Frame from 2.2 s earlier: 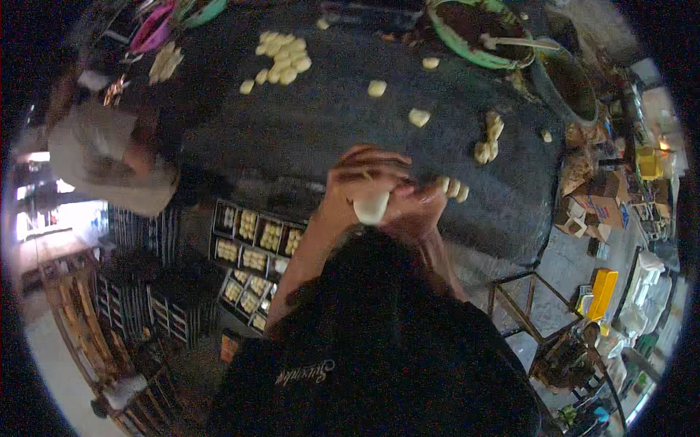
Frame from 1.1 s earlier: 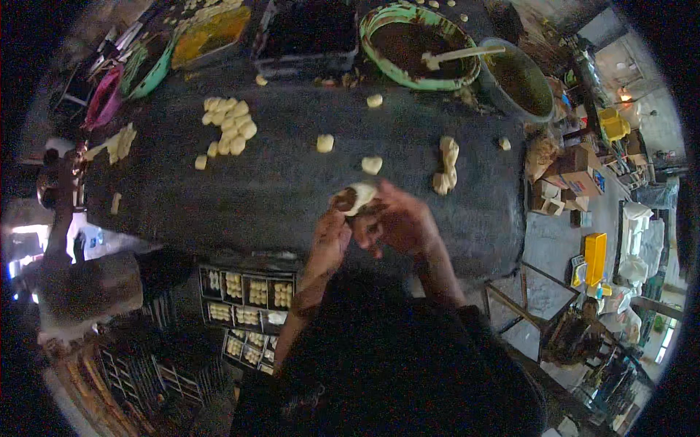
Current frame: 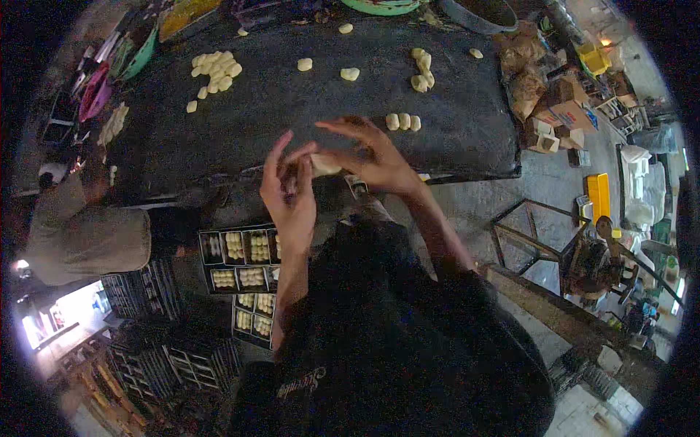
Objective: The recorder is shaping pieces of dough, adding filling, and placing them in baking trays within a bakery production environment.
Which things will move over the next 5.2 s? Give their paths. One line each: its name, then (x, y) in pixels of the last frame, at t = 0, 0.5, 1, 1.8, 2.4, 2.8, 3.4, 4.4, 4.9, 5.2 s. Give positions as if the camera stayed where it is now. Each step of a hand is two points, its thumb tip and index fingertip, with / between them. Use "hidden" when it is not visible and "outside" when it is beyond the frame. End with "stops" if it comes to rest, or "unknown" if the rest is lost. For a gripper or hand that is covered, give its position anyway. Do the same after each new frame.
dough piece with chocolate filling: (324, 164) (326, 78) (325, 78) (325, 173) (373, 94) (404, 105) (401, 109) stops
dough piece with yellow filling: hidden hidden hidden hidden hidden hidden hidden (370, 60) (310, 134) (318, 176)
left hand: (307, 157)/(297, 136) (329, 81)/(331, 84) (326, 89)/(334, 83) (334, 167)/(329, 148) (366, 99)/(365, 98) (361, 99)/(350, 99) (307, 169)/(304, 162) (331, 112)/(330, 108) (289, 133)/(280, 131) (370, 170)/(349, 138)
right hand: (332, 152)/(328, 132) (359, 94)/(351, 84) (370, 105)/(338, 92) (340, 145)/(333, 133) (377, 91)/(370, 86) (411, 106)/(409, 101) (427, 132)/(432, 128) (375, 68)/(369, 57) (326, 137)/(321, 130) (330, 172)/(315, 159)

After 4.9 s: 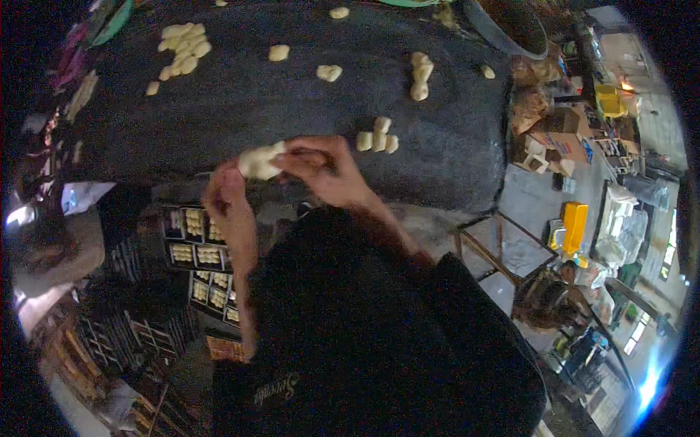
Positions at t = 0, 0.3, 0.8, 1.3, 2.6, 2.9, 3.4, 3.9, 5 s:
dough piece with yellow filling: (260, 162) (252, 245) (396, 139) hidden (302, 200) (324, 111) (320, 101) (283, 133) (269, 297)
left hand: (235, 163)/(230, 150) (307, 257)/(287, 218) (360, 146)/(332, 72) (316, 77)/(321, 63) (275, 215)/(275, 196) (314, 140)/(315, 123) (310, 100)/(304, 87) (261, 149)/(260, 137) (260, 307)/(261, 273)
right hand: (279, 168)/(275, 157) (268, 237)/(254, 214) (457, 143)/(413, 112) (476, 25)/(480, 8) (322, 217)/(314, 195) (341, 136)/(340, 107) (338, 99)/(325, 68) (296, 159)/(287, 135) (294, 288)/(259, 294)

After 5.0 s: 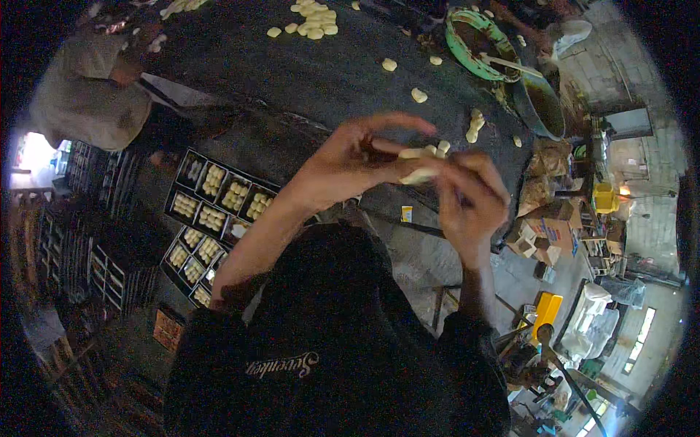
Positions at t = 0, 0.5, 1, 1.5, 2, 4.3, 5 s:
dough piece with yellow filling: (418, 165) (443, 92) (440, 126) (442, 163) (442, 156) (452, 150) (452, 150)
dough piece with chocolate filling: hidden hidden hidden hidden hidden (478, 71) (487, 55)
left hand: (409, 168)/(424, 142) (452, 81)/(449, 75) (449, 105)/(443, 104) (413, 121)/(408, 119) (326, 140)/(327, 135) (431, 78)/(431, 48) (382, 106)/(383, 95)
right hand: (433, 170)/(429, 146) (468, 87)/(461, 84) (451, 116)/(448, 110) (456, 156)/(453, 155) (453, 157)/(452, 151) (496, 69)/(476, 69) (509, 61)/(492, 55)

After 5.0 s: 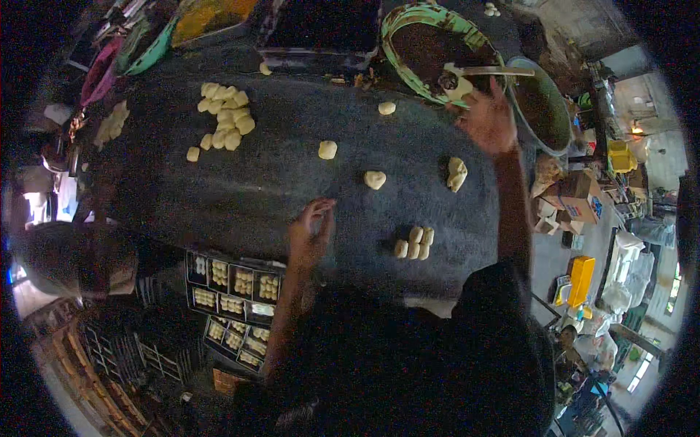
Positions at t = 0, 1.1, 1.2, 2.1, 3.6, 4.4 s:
dough piece with chocolate filling: (456, 86) (319, 317) (315, 323) (360, 231) (342, 267) (403, 234)
left hand: (333, 216)/(331, 200) (306, 316)/(312, 303) (312, 311)/(316, 298) (358, 223)/(358, 212) (329, 265)/(327, 250) (405, 235)/(403, 220)
right hand: (491, 87)/(463, 84) (331, 319)/(321, 313) (335, 311)/(327, 304) (389, 258)/(385, 231) (342, 242)/(328, 229) (436, 233)/(430, 226)

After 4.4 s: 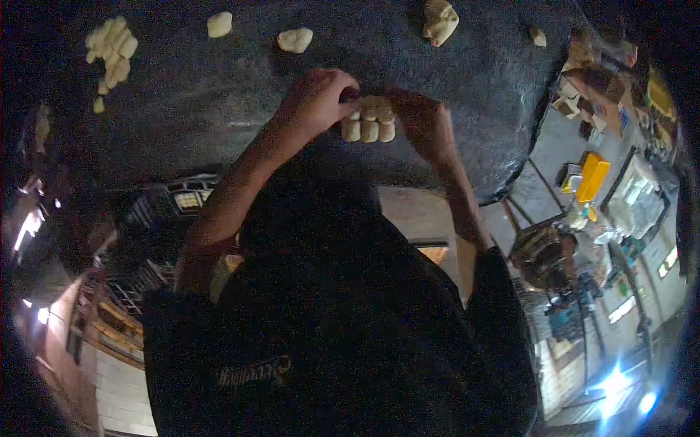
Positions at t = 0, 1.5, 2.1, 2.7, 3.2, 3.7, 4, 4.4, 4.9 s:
lumpy strip of plain dough: (440, 22) (262, 217) (262, 89) stops
dough piece with berry filling: hidden (195, 109) (178, 122) (155, 134) (137, 145) (246, 170) (265, 171) (210, 138) (160, 122)
small tapered dough scrap: hidden hidden hidden (146, 208) (175, 91) stops
left hand: (357, 110)/(353, 89) (185, 113)/(180, 107) (189, 131)/(169, 120) (164, 131)/(172, 114) (128, 152)/(132, 138) (239, 174)/(231, 153) (257, 177)/(250, 155) (206, 159)/(203, 133) (157, 133)/(159, 109)
right hand: (404, 105)/(397, 93) (273, 234)/(245, 217) (196, 108)/(174, 105) (136, 217)/(142, 204) (213, 141)/(216, 109) (267, 180)/(261, 145) (278, 189)/(272, 147) (230, 152)/(223, 109) (179, 136)/(181, 121)

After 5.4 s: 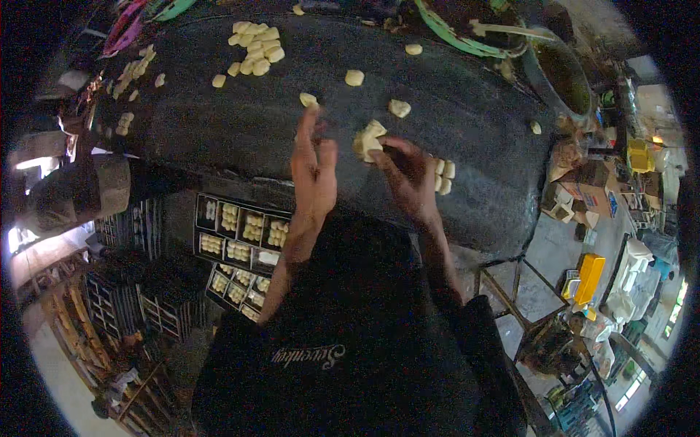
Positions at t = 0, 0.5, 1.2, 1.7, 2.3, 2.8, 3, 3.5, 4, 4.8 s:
dough piece with berry filling: (369, 141) (384, 194) outside (358, 12) (372, 102) (362, 171) (356, 170) (331, 97) (368, 137) (392, 305)
left hand: (353, 130)/(344, 121) (408, 181)/(406, 166) (259, 92)/(262, 85) (273, 67)/(278, 62) (354, 129)/(364, 119) (353, 192)/(356, 178) (334, 177)/(349, 169) (315, 85)/(310, 71) (365, 131)/(368, 122) (384, 305)/(388, 281)
right hand: (373, 161)/(373, 146) (412, 168)/(386, 157) outside outside (378, 106)/(362, 107) (382, 191)/(374, 173) (375, 184)/(359, 170) (336, 109)/(338, 97) (391, 177)/(395, 135) (405, 304)/(399, 297)

